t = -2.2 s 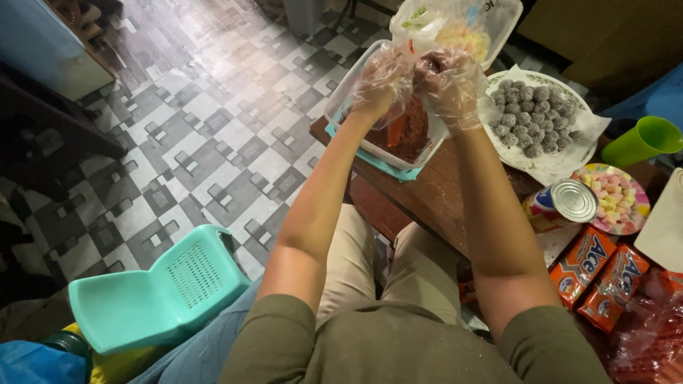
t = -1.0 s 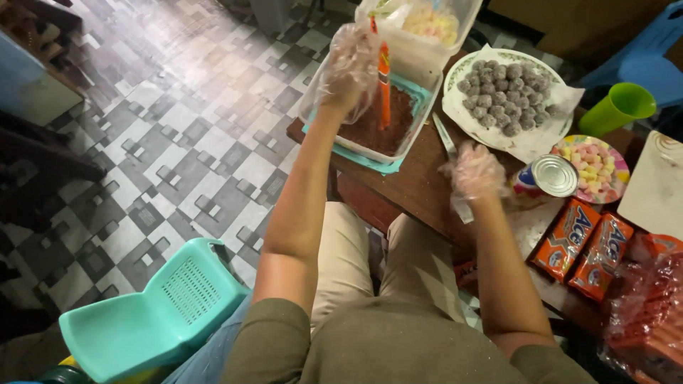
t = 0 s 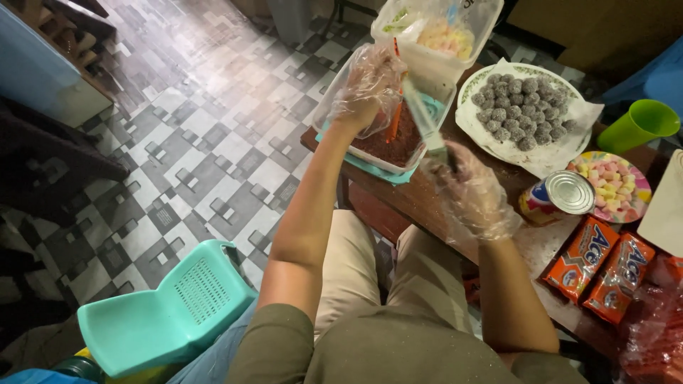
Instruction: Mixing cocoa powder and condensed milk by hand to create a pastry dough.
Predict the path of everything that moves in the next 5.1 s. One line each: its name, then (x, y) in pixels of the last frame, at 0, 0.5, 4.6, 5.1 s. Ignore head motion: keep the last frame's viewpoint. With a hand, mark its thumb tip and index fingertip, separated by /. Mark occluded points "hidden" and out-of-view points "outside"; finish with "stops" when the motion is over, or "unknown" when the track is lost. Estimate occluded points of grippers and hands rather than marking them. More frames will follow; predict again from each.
orange cocoa powder packet: (397, 107) (391, 120) (412, 52) (364, 73)
kitchen knife with pale green handle: (429, 130) (424, 128) (568, 71) (468, 157)
left hand: (377, 106)/(386, 80) (392, 93)/(391, 90) (377, 65)/(385, 65) (351, 51)/(349, 37)
right hand: (448, 166)/(439, 140) (431, 150)/(424, 143) (538, 90)/(537, 81) (475, 178)/(478, 165)

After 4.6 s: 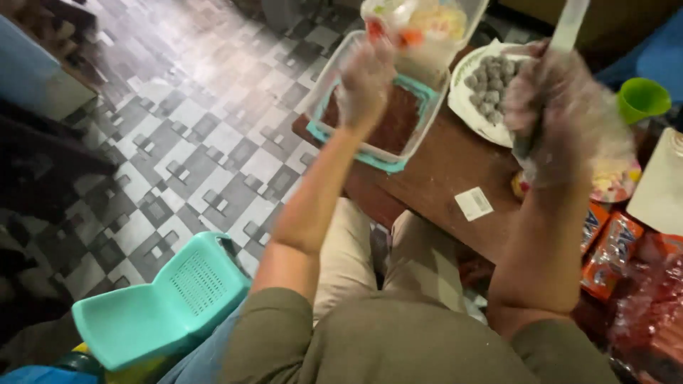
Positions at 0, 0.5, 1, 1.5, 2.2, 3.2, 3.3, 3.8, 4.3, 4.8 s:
orange cocoa powder packet: (399, 37) (351, 60) (391, 82) (397, 88) (391, 100) (389, 95) (397, 53) (392, 87) (398, 53) (417, 46)
kitchen knife with pale green handle: (557, 53) (459, 145) hidden hidden hidden hidden hidden hidden hidden hidden
left hand: (364, 52)/(373, 51) (337, 38)/(334, 23) (370, 38)/(394, 42) (404, 53)/(393, 37) (371, 70)/(384, 54) (377, 42)/(365, 68) (384, 43)/(370, 69) (377, 47)/(379, 51) (382, 26)/(383, 36) (406, 28)/(404, 22)
right hand: (527, 74)/(526, 65) (466, 166)/(469, 153) (404, 59)/(400, 49) (417, 54)/(417, 49) (403, 63)/(407, 57) (398, 57)/(403, 62) (405, 51)/(405, 59) (425, 48)/(430, 42) (435, 52)/(436, 43) (440, 46)/(431, 45)

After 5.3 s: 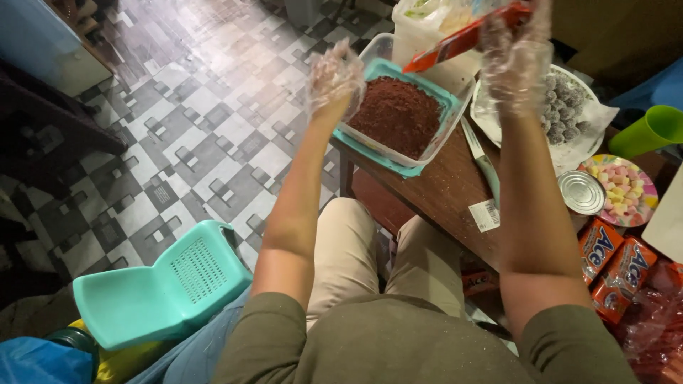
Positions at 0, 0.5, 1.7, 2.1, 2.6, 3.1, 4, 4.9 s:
orange cocoa powder packet: (463, 39) (434, 47) (426, 45) (427, 47) (436, 58) (434, 55) (436, 53) (420, 67)
left hand: (357, 60)/(346, 41) (355, 80)/(353, 66) (350, 74)/(349, 58) (352, 76)/(348, 57) (340, 92)/(347, 55) (344, 88)/(348, 56) (350, 73)/(348, 57) (347, 79)/(348, 56)
right hand: (491, 8)/outside (453, 14)/(472, 13) (446, 17)/(445, 10) (457, 34)/(445, 23) (461, 35)/(465, 26) (461, 29)/(457, 28) (447, 35)/(452, 31) (451, 32)/(445, 26)

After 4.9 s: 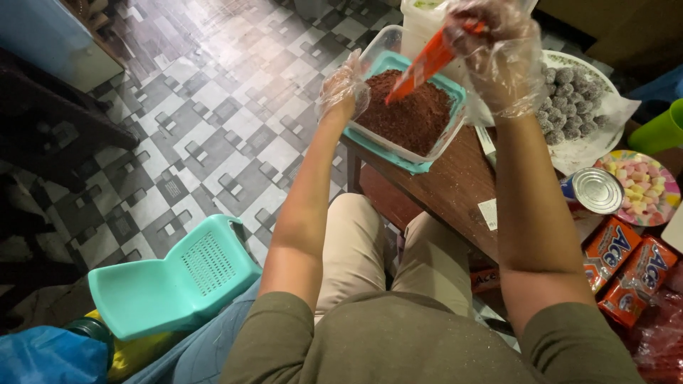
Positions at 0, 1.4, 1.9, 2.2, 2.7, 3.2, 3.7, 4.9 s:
orange cocoa powder packet: (429, 61) (437, 51) (438, 45) (457, 45) (492, 47) (520, 74) (496, 89) (516, 57)
left hand: (354, 73)/(355, 49) (350, 79)/(352, 49) (353, 73)/(352, 50) (354, 86)/(354, 50) (349, 95)/(346, 75) (363, 91)/(353, 65) (361, 94)/(357, 51) (358, 88)/(356, 50)
right hand: (462, 24)/(455, 18) (459, 31)/(460, 25) (473, 17)/(470, 20) (506, 45)/(478, 29) (524, 56)/(513, 44) (541, 83)/(555, 69) (528, 82)/(538, 65) (536, 81)/(542, 55)

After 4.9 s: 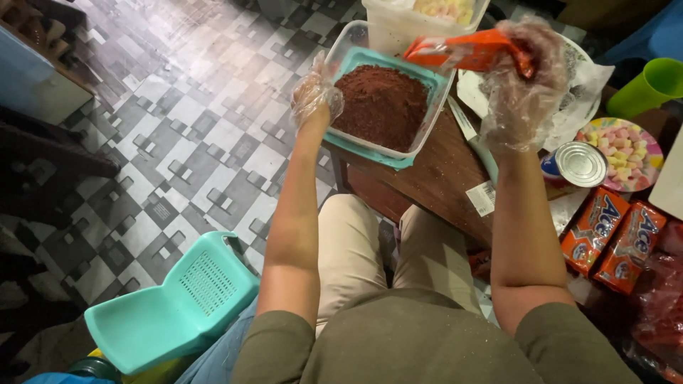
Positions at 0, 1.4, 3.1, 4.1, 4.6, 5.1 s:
orange cocoa powder packet: (470, 51) (436, 121) stops
left hand: (326, 92)/(318, 54) (333, 82)/(320, 52) (318, 56)/(320, 76) (318, 57)/(329, 82) (320, 58)/(325, 74) (336, 89)/(314, 59)
right hand: (494, 72)/(496, 46) (372, 99)/(359, 93) (385, 80)/(389, 66) (394, 88)/(385, 84) (407, 53)/(401, 57) (350, 74)/(348, 78)

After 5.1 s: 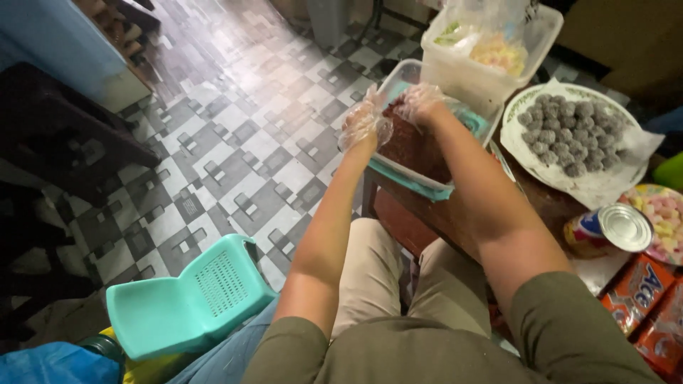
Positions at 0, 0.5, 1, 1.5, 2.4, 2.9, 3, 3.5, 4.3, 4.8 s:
left hand: (387, 117)/(370, 88) (383, 122)/(371, 90) (373, 120)/(373, 85) (367, 118)/(371, 85) (364, 118)/(375, 89) (371, 102)/(377, 88) (370, 120)/(377, 83) (384, 120)/(372, 94) (364, 121)/(378, 86) (371, 89)/(371, 91)
right hand: (400, 106)/(396, 109) (405, 100)/(407, 106) (402, 106)/(403, 100) (394, 105)/(398, 107) (399, 95)/(399, 99) (398, 98)/(396, 100) (400, 101)/(401, 100) (384, 122)/(388, 117) (391, 115)/(397, 111) (373, 122)/(372, 125)

